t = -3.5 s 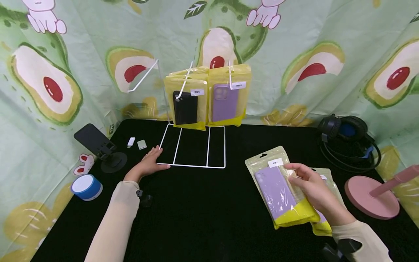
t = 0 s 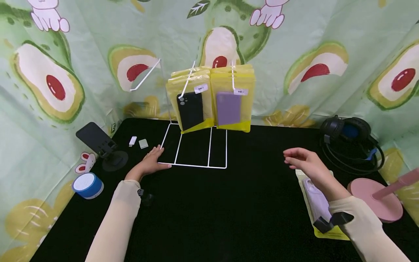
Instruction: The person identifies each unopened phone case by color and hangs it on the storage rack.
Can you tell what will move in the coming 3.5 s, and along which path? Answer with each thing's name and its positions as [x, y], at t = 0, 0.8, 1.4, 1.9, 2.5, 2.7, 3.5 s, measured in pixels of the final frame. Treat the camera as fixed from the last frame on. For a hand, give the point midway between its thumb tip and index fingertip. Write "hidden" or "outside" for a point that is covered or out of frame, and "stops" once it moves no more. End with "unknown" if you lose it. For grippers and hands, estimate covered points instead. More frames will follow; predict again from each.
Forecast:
purple phone case in yellow packaging: [322, 204] [323, 203] [313, 203] [285, 181] [242, 128] [237, 126] [230, 108]
right hand: [284, 153] [318, 198] [315, 192] [292, 169] [255, 121] [250, 118] [252, 118]

